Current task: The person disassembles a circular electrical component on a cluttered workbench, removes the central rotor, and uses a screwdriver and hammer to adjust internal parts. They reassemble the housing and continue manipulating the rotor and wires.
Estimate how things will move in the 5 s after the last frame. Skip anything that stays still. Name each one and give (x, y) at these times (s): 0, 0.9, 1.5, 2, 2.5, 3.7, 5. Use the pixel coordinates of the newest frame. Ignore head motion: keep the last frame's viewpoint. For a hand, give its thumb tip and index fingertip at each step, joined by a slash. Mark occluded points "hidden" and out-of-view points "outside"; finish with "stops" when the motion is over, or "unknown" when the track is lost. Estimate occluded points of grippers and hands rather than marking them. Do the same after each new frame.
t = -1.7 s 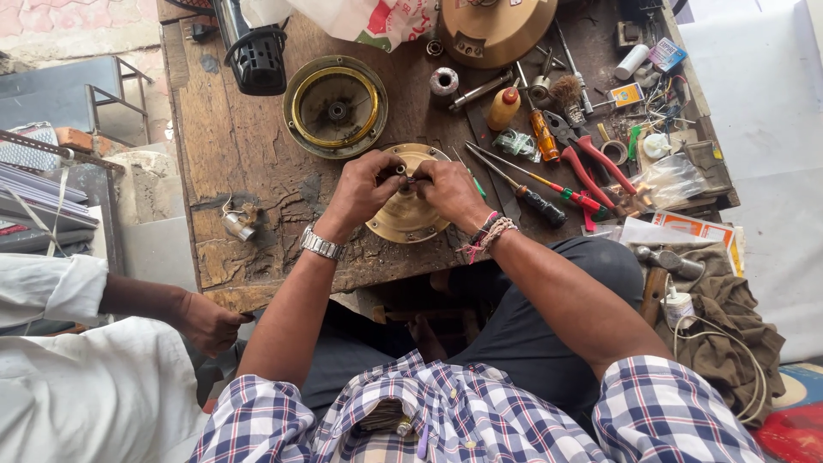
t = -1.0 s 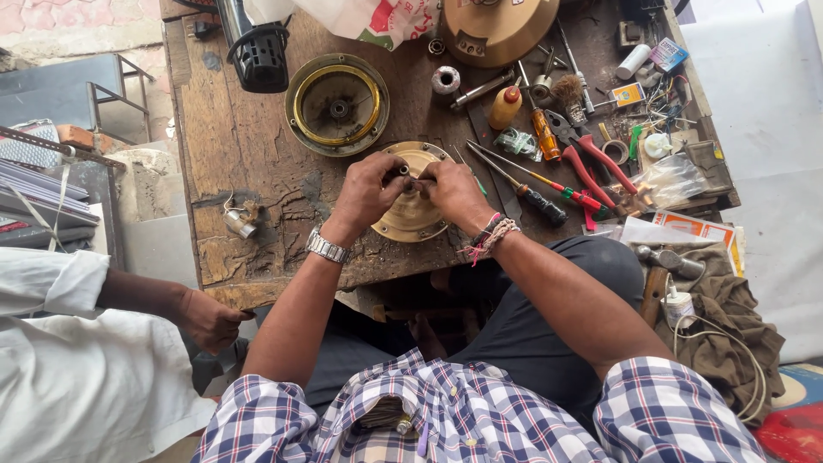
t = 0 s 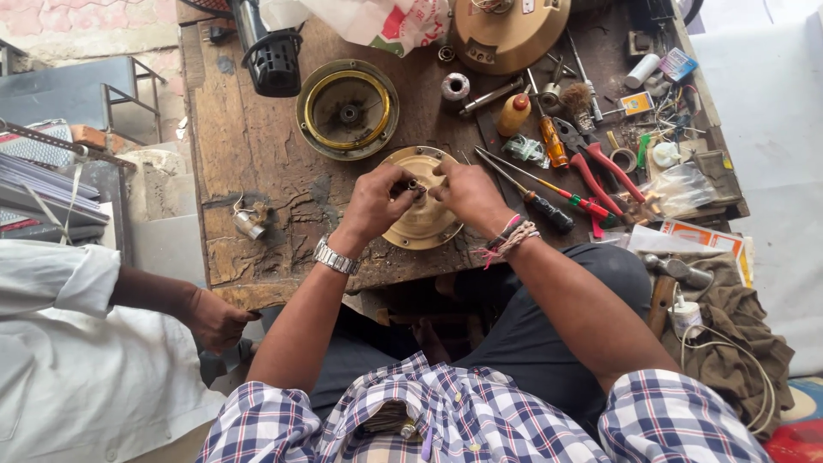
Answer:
right hand: (432, 189)/(437, 174) (427, 189)/(424, 186) (422, 194)/(427, 193) (423, 190)/(422, 184) (427, 180)/(425, 172) (436, 191)/(431, 184) (427, 184)/(423, 180)

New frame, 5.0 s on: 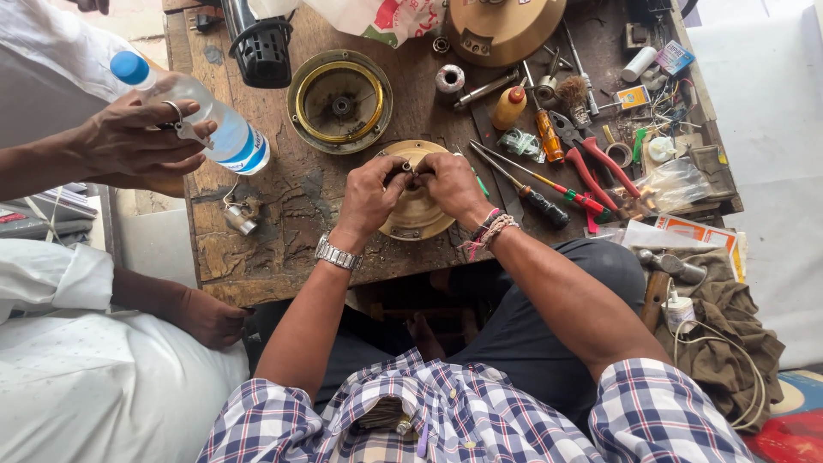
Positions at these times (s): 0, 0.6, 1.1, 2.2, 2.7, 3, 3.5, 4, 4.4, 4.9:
left hand: (407, 174)/(404, 162) (409, 173)/(408, 162) (405, 174)/(403, 161) (418, 186)/(401, 157) (422, 177)/(402, 162) (421, 170)/(409, 163) (420, 172)/(412, 159) (428, 174)/(423, 162) (424, 182)/(422, 162) (416, 180)/(418, 168)
right hand: (422, 178)/(418, 173) (421, 174)/(420, 162) (416, 176)/(410, 168) (428, 186)/(434, 139) (427, 183)/(422, 144) (421, 168)/(422, 153) (414, 171)/(412, 161) (419, 161)/(428, 155) (419, 158)/(427, 156) (417, 166)/(419, 162)

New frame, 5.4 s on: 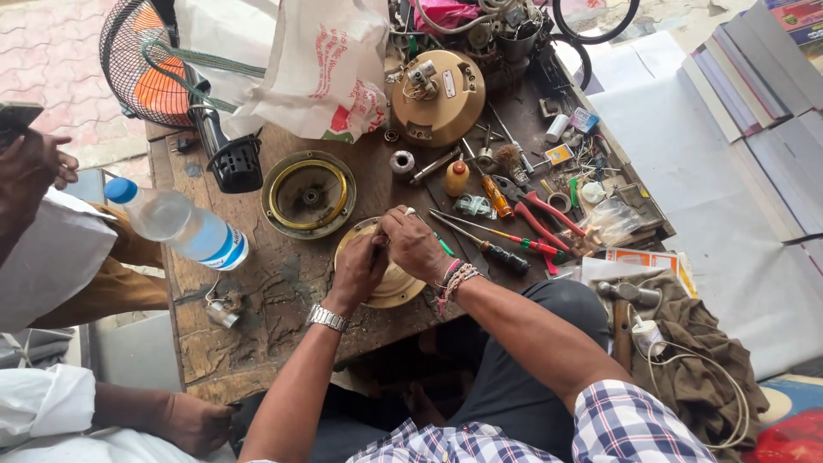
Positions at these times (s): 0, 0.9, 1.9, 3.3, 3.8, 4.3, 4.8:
beige round motor cover: (381, 264) (379, 266) (380, 265) (390, 264) (386, 263) (384, 263) (371, 242)
copper-wound stator with shaft: (381, 244) (375, 250) (377, 249) (390, 248) (386, 253) (386, 253) (392, 228)
left hand: (384, 249)/(383, 239) (377, 259)/(378, 244) (383, 253)/(382, 238) (395, 260)/(394, 242) (333, 269)/(322, 255) (353, 274)/(352, 269) (353, 215)/(343, 219)
right hand: (384, 233)/(385, 231) (376, 240)/(377, 236) (383, 237)/(382, 231) (386, 232)/(388, 227) (386, 251)/(386, 233) (377, 238)/(376, 233) (409, 197)/(404, 204)

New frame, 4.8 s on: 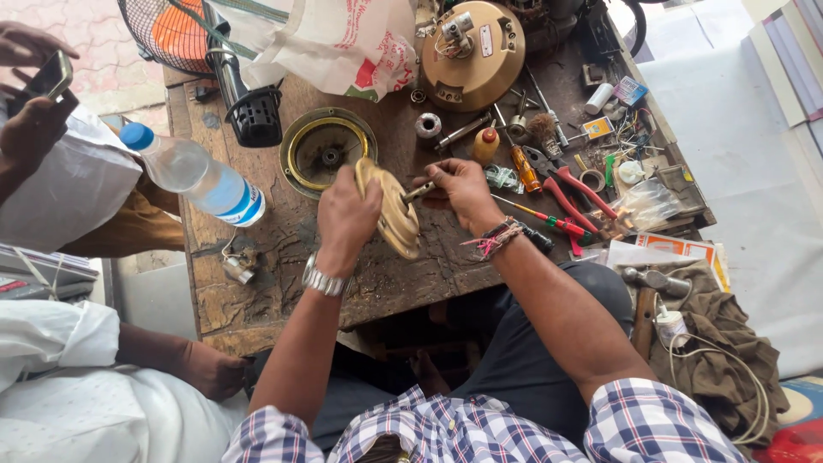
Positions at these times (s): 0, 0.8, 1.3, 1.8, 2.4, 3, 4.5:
beige round motor cover: (388, 208) (405, 202) (397, 203) (398, 204) (398, 205) (390, 205) (399, 209)
ball-peen hammer: (648, 297) (648, 297) (648, 297) (648, 297) (648, 297) (649, 298) (800, 322)
left hand: (372, 179)/(362, 182) (399, 164)/(388, 161) (390, 168)/(378, 152) (389, 169)/(376, 158) (390, 175)/(383, 162) (378, 167)/(374, 138) (386, 176)/(377, 146)
right hand: (431, 164)/(426, 171) (440, 200)/(440, 189) (434, 198)/(432, 190) (522, 133)/(527, 125) (628, 335)/(650, 332) (618, 338)/(627, 341) (762, 358)/(803, 344)

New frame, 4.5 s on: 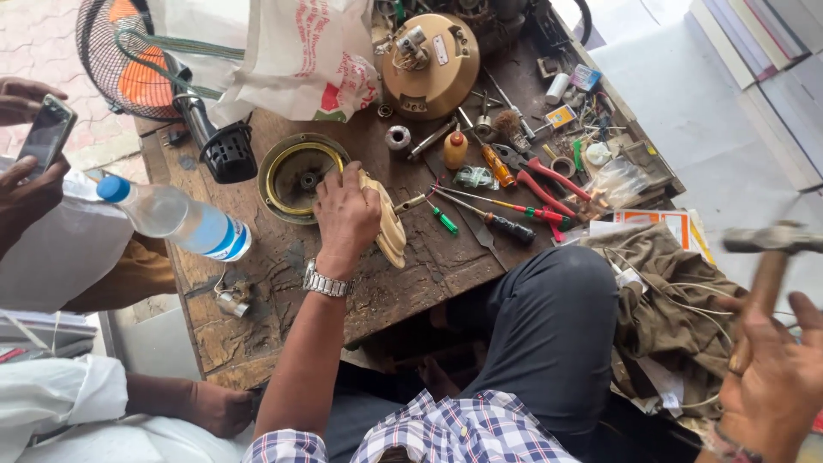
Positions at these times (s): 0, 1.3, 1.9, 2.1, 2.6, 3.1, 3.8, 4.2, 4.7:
beige round motor cover: (385, 221) (383, 222) (385, 223) (382, 224) (371, 227) (374, 225) (363, 237) (377, 218) (379, 161)
copper-wound stator with shaft: (406, 205) (405, 203) (403, 206) (402, 207) (391, 212) (390, 209) (364, 227) (377, 247) (377, 247)
ball-peen hammer: (769, 273) (618, 201) (463, 247) stops
left hand: (367, 192)/(354, 164) (364, 186)/(354, 162) (362, 198)/(351, 172) (356, 196)/(345, 170) (344, 199)/(338, 173) (345, 198)/(338, 172) (318, 233)/(311, 207) (328, 221)/(322, 200) (297, 166)/(307, 140)
right hand: (751, 313)/(788, 294) (612, 230)/(616, 233) (438, 201)/(446, 203) (422, 196)/(419, 199) (403, 188)/(414, 198) (398, 184)/(406, 199) (397, 219)/(402, 225) (417, 199)/(420, 198) (450, 158)/(455, 157)

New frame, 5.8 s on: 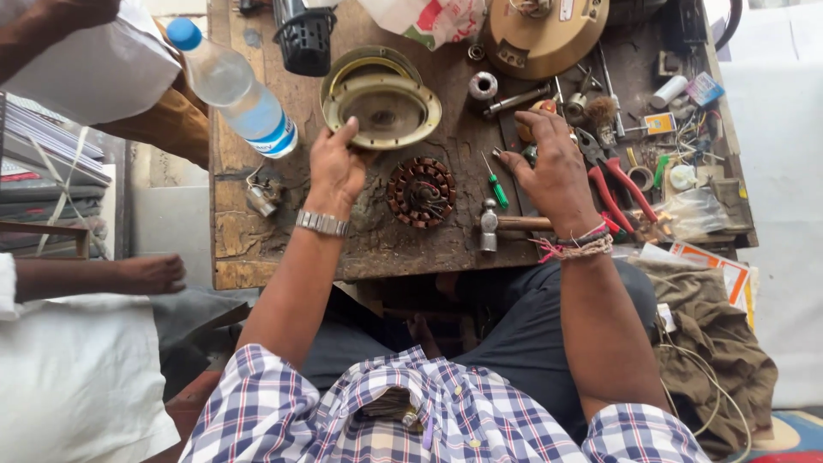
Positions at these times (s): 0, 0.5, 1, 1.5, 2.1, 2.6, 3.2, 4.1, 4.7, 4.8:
beige round motor cover: (382, 111) (370, 93) stops
copper-wound stator with shaft: (420, 193) (419, 192) (430, 181) (443, 178) (426, 180) (392, 189) (398, 186) (429, 179) (429, 182) (438, 179)
ball-peen hammer: (511, 224) (511, 224) (511, 224) (511, 224) (511, 224) (510, 225) (526, 203) (655, 180) stops
small green screwdriver: (495, 185) (495, 185) (495, 185) (495, 185) (495, 185) (495, 185) (495, 185) (495, 185) (586, 190) (571, 198)
black-handled screwdriver: (540, 177) (540, 177) (540, 177) (540, 177) (540, 177) (540, 177) (540, 177) (521, 161) (554, 199) (554, 199)
left hand: (350, 123)/(344, 112) (378, 202)/(360, 181) (372, 174)/(374, 169) (421, 179)/(444, 163) (456, 218)/(380, 141) (408, 211)/(355, 153) (428, 211)/(367, 144) (462, 220)/(396, 143) (458, 220)/(394, 145) (469, 217)/(402, 142)
right hand: (503, 156)/(521, 113) (439, 211)/(437, 182) (458, 147)/(450, 151) (478, 138)/(470, 141) (480, 149)/(487, 139) (506, 219)/(508, 216) (533, 210)/(533, 193) (521, 198)/(543, 184) (568, 177)/(596, 162) (547, 157)/(567, 142)

